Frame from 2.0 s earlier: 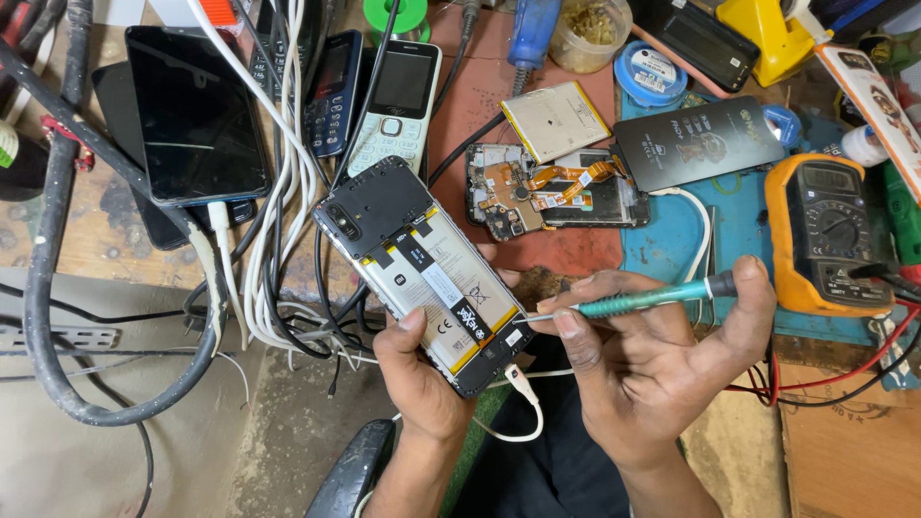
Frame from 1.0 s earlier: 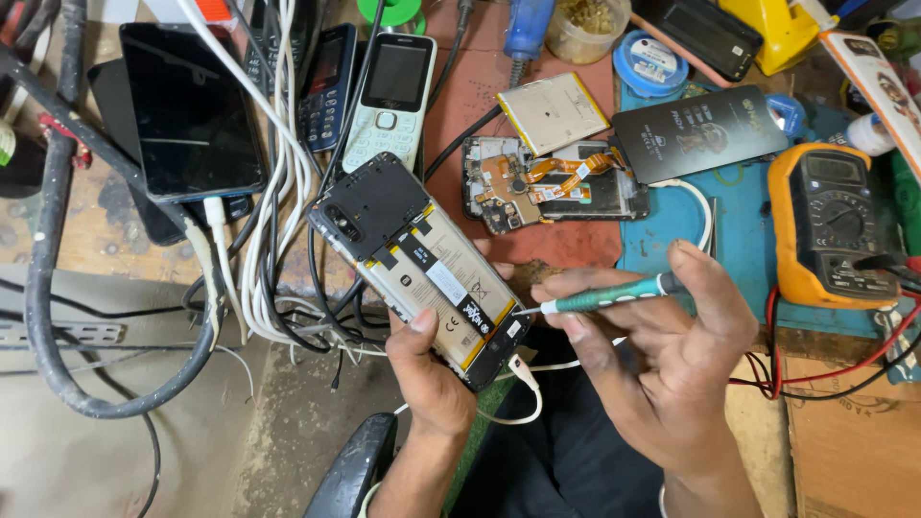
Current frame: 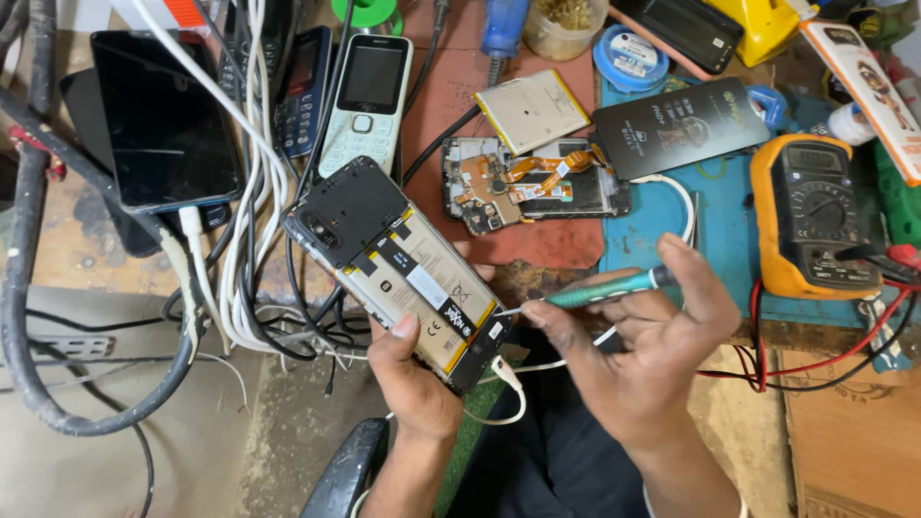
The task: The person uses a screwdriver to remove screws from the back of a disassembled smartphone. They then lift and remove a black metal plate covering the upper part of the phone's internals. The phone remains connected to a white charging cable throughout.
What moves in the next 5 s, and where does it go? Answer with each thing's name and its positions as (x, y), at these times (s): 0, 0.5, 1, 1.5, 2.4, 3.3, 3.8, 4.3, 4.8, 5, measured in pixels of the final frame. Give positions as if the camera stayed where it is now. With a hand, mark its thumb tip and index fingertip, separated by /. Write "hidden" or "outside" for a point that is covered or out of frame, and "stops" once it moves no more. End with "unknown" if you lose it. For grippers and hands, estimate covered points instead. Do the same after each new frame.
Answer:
smartphone with exposed battery and black camera cover: (399, 273) (392, 268) (389, 272) (386, 282) (385, 264) (377, 272) stops
teal precision screwdriver: (591, 294) (577, 287) (580, 299) outside outside (556, 303) (531, 343) (533, 344) (544, 364) (540, 384)
left hand: (412, 311)/(427, 240) (404, 303)/(420, 232) (404, 311)/(415, 238) (390, 332)/(409, 258) (385, 309)/(407, 246) (363, 312)/(411, 235) (359, 312)/(407, 234) (359, 312)/(407, 237) (353, 295)/(380, 230) (339, 296)/(390, 236)
right hand: (545, 303)/(682, 232) (530, 306)/(655, 239) (538, 318)/(663, 256) outside outside (547, 307)/(638, 239) (520, 365)/(610, 285) (518, 363)/(610, 291) (525, 382)/(634, 333) (515, 400)/(642, 361)

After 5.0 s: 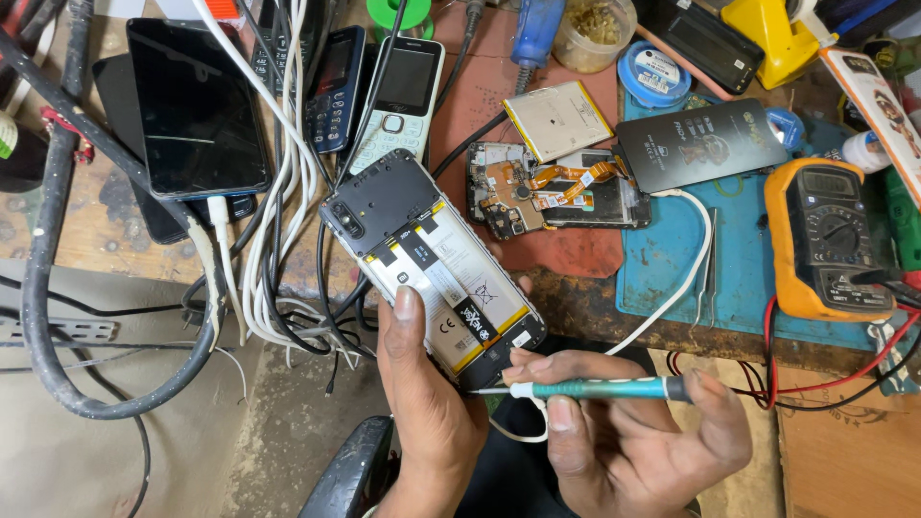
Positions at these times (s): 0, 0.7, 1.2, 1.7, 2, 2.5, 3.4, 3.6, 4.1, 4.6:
smartphone with exposed battery and black camera cover: (433, 270) (420, 269) (405, 269) (402, 272) (374, 273) (355, 300) (382, 290) (383, 288) stops
teal precision screwdriver: (587, 388) (591, 384) (570, 401) (562, 400) (575, 439) (577, 423) (578, 417) (572, 401) (569, 405) (577, 417)
left hand: (400, 295)/(441, 239) (331, 306)/(419, 255) (289, 346)/(396, 239) (292, 354)/(399, 248) (274, 390)/(382, 249) (366, 360)/(371, 260) (288, 401)/(371, 253) (278, 409)/(363, 253) (288, 395)/(369, 255) (290, 391)/(370, 253)
right hand: (558, 403)/(694, 370) (564, 396)/(703, 374) (545, 418)/(663, 398) (558, 412)/(646, 363) (570, 420)/(539, 359) (656, 416)/(553, 380) (548, 429)/(671, 330) (529, 439)/(649, 357) (517, 420)/(681, 360) (503, 425)/(677, 383)

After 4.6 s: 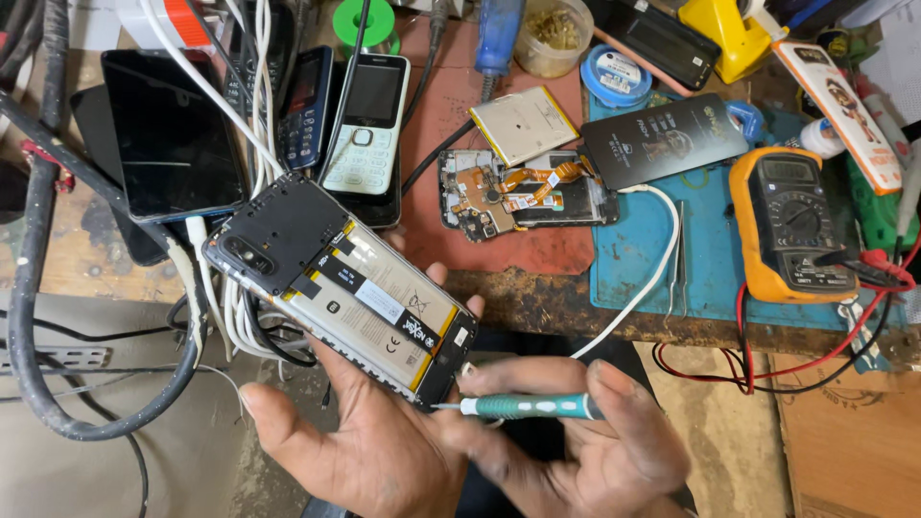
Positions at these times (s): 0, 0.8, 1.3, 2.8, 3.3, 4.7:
smartphone with exposed battery and black camera cover: (344, 291) (351, 290) (403, 291) (439, 306) (446, 321) (471, 347)
teal precision screwdriver: (520, 406) (547, 384) (803, 24) (726, 141) (731, 253) (494, 267)
left hand: (243, 401)/(321, 256) (246, 382)/(328, 244) (271, 316)/(410, 228) (334, 314)/(449, 254) (388, 357)/(422, 277) (412, 342)/(476, 307)
right hand: (454, 421)/(607, 362) (484, 412)/(639, 312) (773, 84)/(791, 62) (731, 197)/(742, 147) (716, 266)/(842, 212) (483, 301)/(525, 245)

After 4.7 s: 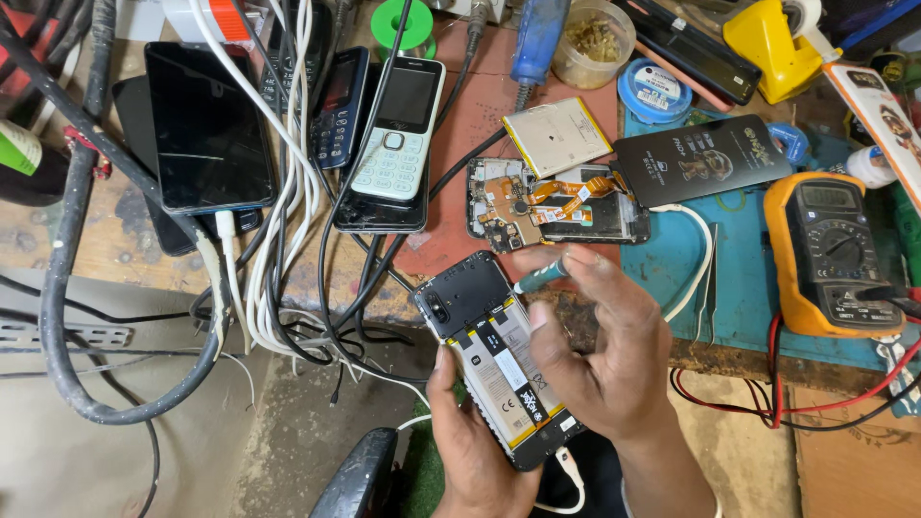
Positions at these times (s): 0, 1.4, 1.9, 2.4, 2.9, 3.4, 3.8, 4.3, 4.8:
smartphone with exposed battery and black camera cover: (499, 360) (471, 378) (472, 375) (463, 375) (461, 379) (466, 365) (471, 359) (466, 394) (482, 376)
teal precision screwdriver: (537, 279) (509, 304) (523, 306) (480, 328) (479, 324) (476, 313) (501, 303) (503, 318) (505, 331)
left hand: (438, 350)/(507, 317) (409, 371)/(478, 338) (411, 369)/(480, 335) (405, 364)/(475, 335) (401, 370)/(470, 335) (412, 359)/(476, 333) (415, 354)/(462, 318) (426, 381)/(467, 343) (429, 369)/(476, 337)
right hand: (520, 314)/(577, 258) (504, 314)/(567, 271) (506, 324)/(593, 284) (471, 350)/(520, 317) (476, 343)/(519, 305) (471, 326)/(507, 289) (482, 332)/(517, 280) (486, 375)/(531, 325) (480, 356)/(525, 316)

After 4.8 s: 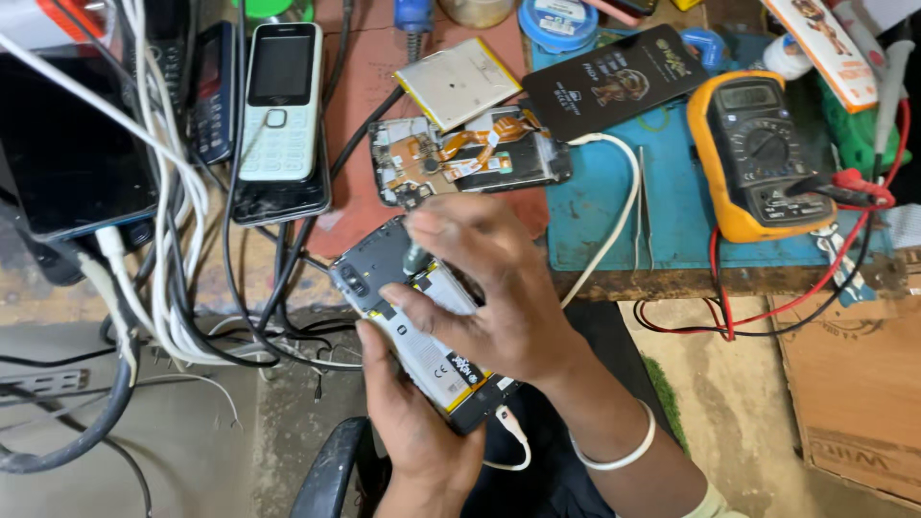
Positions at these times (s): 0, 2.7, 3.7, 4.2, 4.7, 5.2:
smartphone with exposed battery and black camera cover: (426, 328) (408, 316) (397, 318) stops
teal precision screwdriver: (416, 260) hidden (358, 181) (362, 165) (341, 175) (349, 179)
left hand: (359, 331)/(412, 285) (333, 321)/(440, 284) (324, 326)/(421, 282) (320, 327)/(427, 288) stops
right hand: (400, 299)/(426, 232) outside (366, 213)/(367, 132) (379, 193)/(393, 115) (348, 203)/(352, 132) (313, 153)/(340, 108)

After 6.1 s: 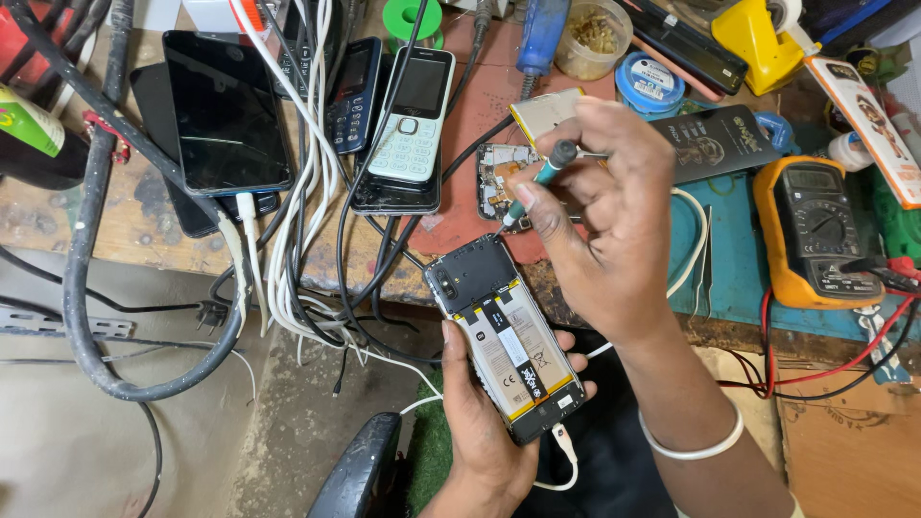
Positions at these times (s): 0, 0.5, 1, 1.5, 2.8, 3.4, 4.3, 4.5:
teal precision screwdriver: (532, 191) (547, 188) (549, 214) (525, 211) (515, 204) (540, 199) (492, 218) (493, 218)
left hand: (442, 331)/(535, 312) (437, 331)/(534, 317) (438, 328)/(533, 310) (438, 331)/(530, 309) (438, 331)/(532, 312) (439, 330)/(535, 312) (441, 329)/(511, 304) (443, 328)/(511, 304)
right hand: (526, 192)/(569, 115) (527, 211)/(598, 144) (530, 236)/(602, 185) (514, 233)/(572, 177) (494, 234)/(549, 165) (519, 236)/(601, 165) (487, 245)/(533, 187) (491, 242)/(541, 185)

